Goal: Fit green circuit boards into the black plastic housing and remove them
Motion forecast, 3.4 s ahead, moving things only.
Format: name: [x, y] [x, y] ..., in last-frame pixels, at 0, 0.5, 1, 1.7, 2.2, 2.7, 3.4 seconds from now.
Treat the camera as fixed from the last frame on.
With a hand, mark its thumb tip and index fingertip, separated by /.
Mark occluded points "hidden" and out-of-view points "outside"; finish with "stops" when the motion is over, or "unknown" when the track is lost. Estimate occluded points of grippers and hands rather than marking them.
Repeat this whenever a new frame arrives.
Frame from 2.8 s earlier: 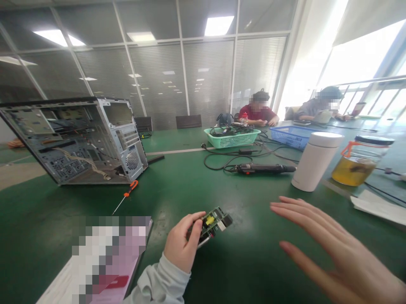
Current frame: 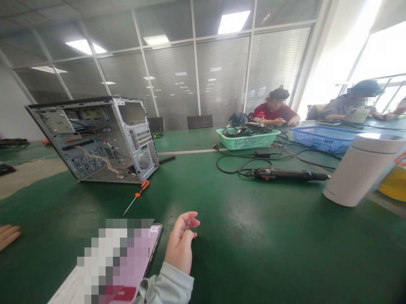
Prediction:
green circuit board with display: hidden hidden hidden hidden [235, 240] [237, 245] [233, 250]
black plastic housing: hidden hidden hidden [241, 244] [235, 249] [239, 257] [243, 285]
left hand: [192, 230]/[197, 217] [191, 237]/[196, 226] [192, 221]/[200, 223] [188, 217]/[202, 215] [221, 241]/[223, 226] [222, 237]/[220, 234] [227, 249]/[232, 257]

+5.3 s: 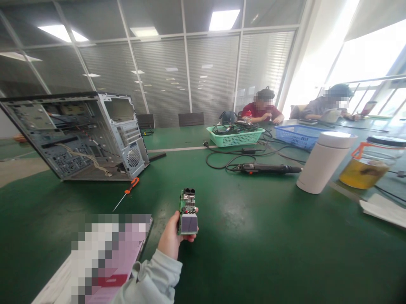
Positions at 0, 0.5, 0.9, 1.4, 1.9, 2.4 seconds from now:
green circuit board with display: hidden [188, 212] [192, 210] [209, 235] [221, 241] [219, 234]

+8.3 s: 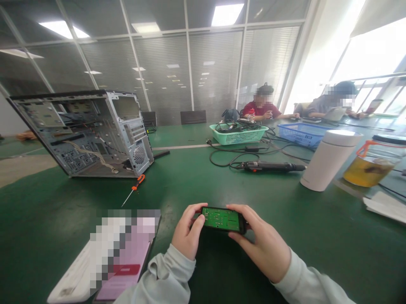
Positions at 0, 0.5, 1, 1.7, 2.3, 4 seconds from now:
green circuit board with display: [221, 219] hidden hidden [230, 219] [232, 223] [193, 206]
black plastic housing: [223, 222] [224, 228] [226, 232] [234, 223] [236, 231] [238, 224]
left hand: [201, 214]/[208, 206] [206, 217]/[212, 212] [196, 213]/[202, 239] [218, 227]/[216, 215] [221, 227]/[216, 226] [189, 204]/[205, 207]
right hand: [236, 230]/[227, 209] [234, 224]/[242, 224] [235, 221]/[234, 250] [240, 227]/[238, 205] [239, 227]/[238, 211] [244, 210]/[237, 223]

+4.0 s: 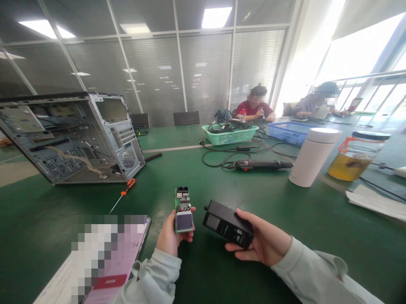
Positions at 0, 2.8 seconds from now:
green circuit board with display: [183, 209] [203, 213]
left hand: [179, 208]/[196, 209] [203, 220]/[200, 211]
right hand: [233, 211]/[227, 224] [315, 248]/[305, 217]

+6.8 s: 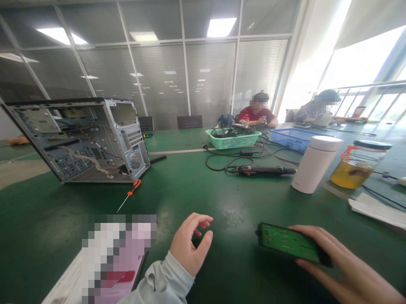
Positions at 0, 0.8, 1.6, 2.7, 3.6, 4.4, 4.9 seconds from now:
green circuit board with display: [290, 242] [215, 220] hidden [228, 231] [222, 233] [211, 225] [191, 212]
black plastic housing: [292, 247] [220, 229] [224, 233] [234, 241] [235, 260] [233, 255] [236, 248]
left hand: [210, 233]/[214, 222] [208, 226]/[208, 217] [204, 220]/[209, 225] [220, 236]/[214, 238] [211, 229]/[221, 232] [206, 220]/[210, 216] [186, 208]/[195, 211]
right hand: [288, 254]/[280, 231] [228, 230]/[228, 221] [234, 216]/[226, 228] [234, 222]/[234, 223] [232, 223]/[231, 235] [231, 227]/[229, 231] [232, 216]/[229, 237]

